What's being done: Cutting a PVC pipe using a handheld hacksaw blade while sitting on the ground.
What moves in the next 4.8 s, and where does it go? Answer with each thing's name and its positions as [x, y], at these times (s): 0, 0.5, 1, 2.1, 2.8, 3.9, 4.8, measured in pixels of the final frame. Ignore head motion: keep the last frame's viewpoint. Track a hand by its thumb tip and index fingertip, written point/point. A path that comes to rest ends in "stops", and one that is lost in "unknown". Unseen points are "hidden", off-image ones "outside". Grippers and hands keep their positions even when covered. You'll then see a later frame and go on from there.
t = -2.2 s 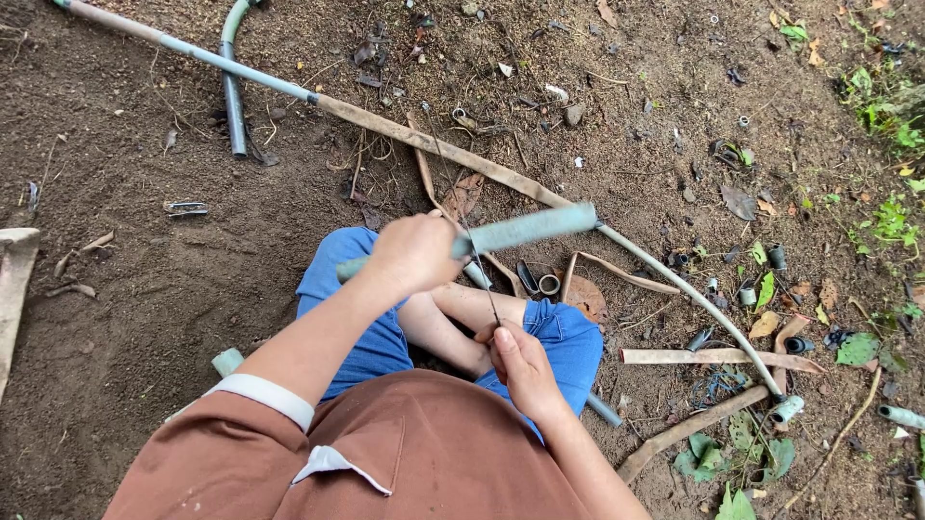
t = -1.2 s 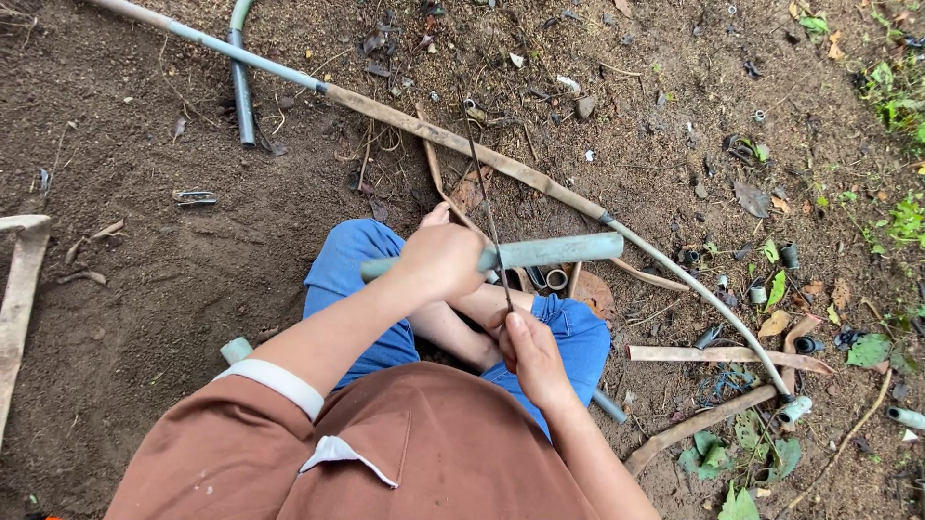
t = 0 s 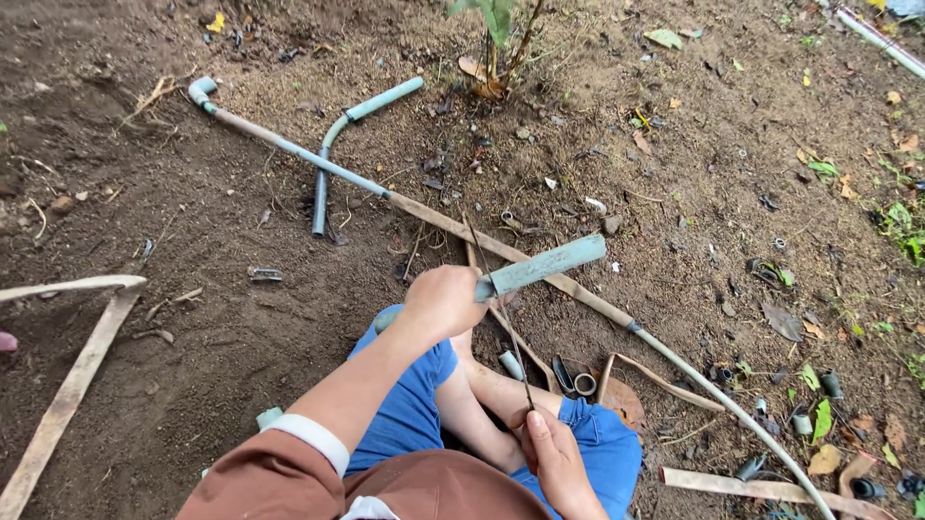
short pale blue-green PVC pipe: [491, 285] [515, 322] [483, 287] [512, 325] [506, 319] [471, 301] [478, 335]
hacksaw blade with black handle: [500, 306] [512, 322] [497, 330] [505, 321] [545, 314] [529, 349] [532, 408]
left hand: [475, 298]/[465, 299] [505, 335]/[490, 329] [474, 298]/[461, 306] [502, 339]/[479, 338] [494, 338]/[486, 313] [462, 315]/[458, 314] [471, 358]/[461, 349]
right hand: [534, 414]/[510, 433] [532, 406]/[509, 421] [534, 429]/[515, 443] [532, 407]/[513, 428] [552, 424]/[530, 426] [534, 453]/[518, 434] outside/[516, 506]

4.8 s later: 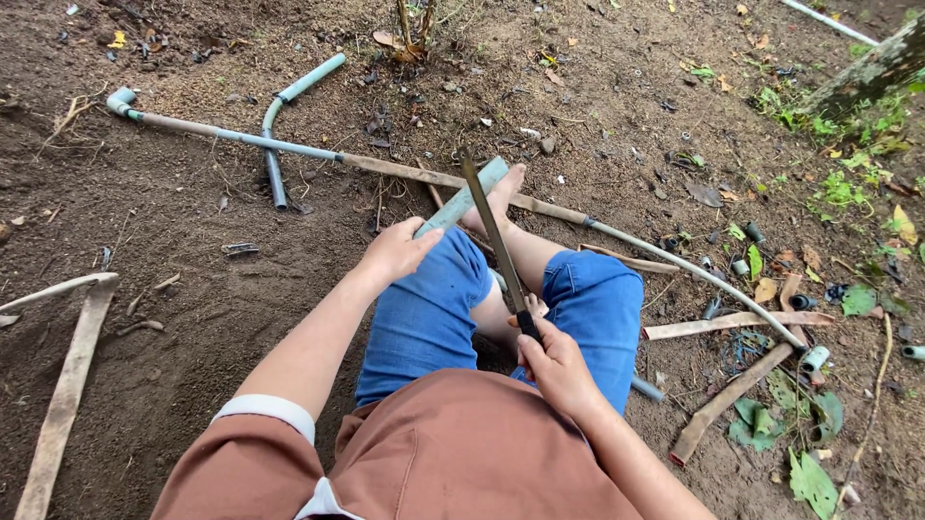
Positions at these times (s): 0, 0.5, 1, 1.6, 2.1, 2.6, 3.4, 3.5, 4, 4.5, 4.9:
short pale blue-green PVC pipe: [441, 220] [434, 227] [430, 224] [427, 223] [432, 231] [428, 223] stops
hacksaw blade with black handle: [499, 250] [517, 237] [450, 207] [540, 175] [561, 184] [502, 196] [429, 191] [427, 189] [424, 200] [433, 219] [438, 227]
left hand: [440, 235]/[431, 241] [442, 233]/[431, 244] [437, 238]/[419, 240] [439, 230]/[425, 239] [446, 239]/[429, 253] [436, 236]/[425, 225] [430, 236]/[416, 231] [429, 236]/[418, 232] [420, 232]/[415, 234] stops
right hand: [526, 338]/[508, 334] [536, 322]/[523, 308] [587, 152]/[580, 161] [489, 206]/[499, 186] [498, 206]/[503, 211] [525, 275]/[521, 255] [458, 247]/[459, 240] [455, 244]/[456, 241] [459, 264]/[458, 263] [473, 281]/[471, 275] [474, 283]/[477, 268]

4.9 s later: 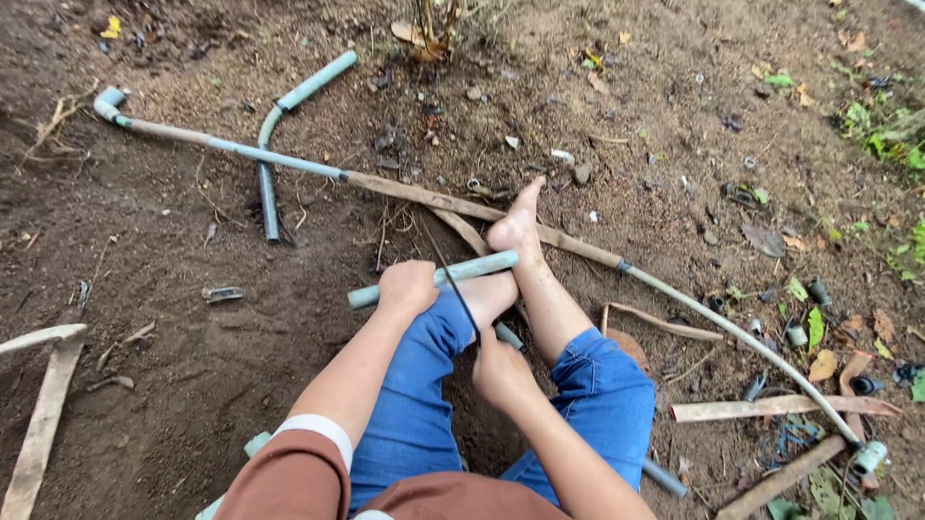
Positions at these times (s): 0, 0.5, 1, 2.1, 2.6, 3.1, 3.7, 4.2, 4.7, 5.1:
short pale blue-green PVC pipe: [435, 277] [447, 280] [455, 282] [449, 278] [456, 274] stops
hacksaw blade with black handle: [451, 280] [449, 251] [451, 241] [455, 266] [462, 265] [457, 264] [455, 250] [451, 242] [449, 240] [457, 254]
right hand: [485, 349]/[490, 329] [476, 325]/[477, 312] [475, 317]/[476, 310] [483, 335]/[485, 331] [489, 336]/[492, 333] [484, 328]/[487, 330] [475, 316]/[482, 320] [475, 308]/[481, 313] [471, 309]/[480, 311] [477, 321]/[485, 324]

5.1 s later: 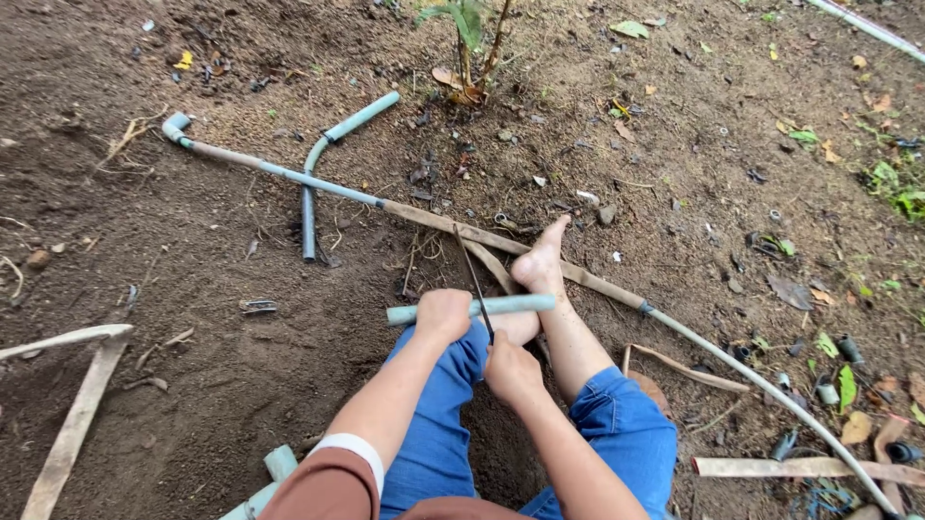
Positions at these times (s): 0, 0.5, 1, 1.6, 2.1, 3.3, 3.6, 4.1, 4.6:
hacksaw blade with black handle: [474, 282] [471, 262] [471, 264] [469, 281] [472, 282] [472, 275] [476, 286] stops
right hand: [490, 348]/[498, 352] [485, 326]/[493, 331] [487, 327]/[493, 332] [489, 348]/[495, 353] [492, 352]/[498, 356] [488, 344]/[495, 349] [494, 354]/[499, 358] stops

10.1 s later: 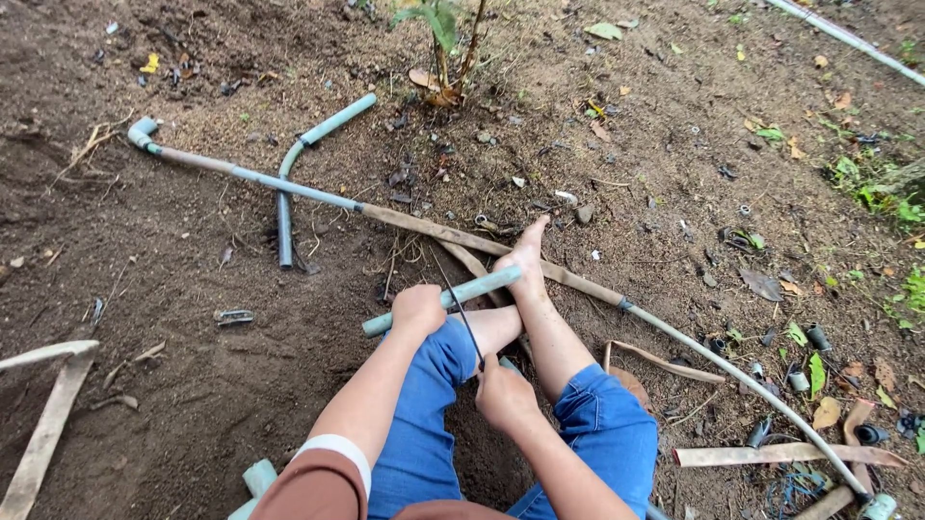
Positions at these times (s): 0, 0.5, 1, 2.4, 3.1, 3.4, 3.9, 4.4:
hacksaw blade with black handle: [457, 303] [455, 284] [458, 302] [473, 319] [491, 271] [487, 262] [470, 292] [458, 300]
left hand: [435, 310]/[433, 308] [440, 312]/[441, 309] [441, 314]/[437, 307] [455, 321]/[446, 315] [452, 319]/[441, 311] stops
right hand: [485, 378]/[493, 372] [472, 350]/[481, 355] [480, 369]/[485, 372] [506, 386]/[503, 362] [509, 363]/[510, 345] [503, 364]/[504, 346] [500, 368]/[502, 346] [498, 387]/[492, 343]

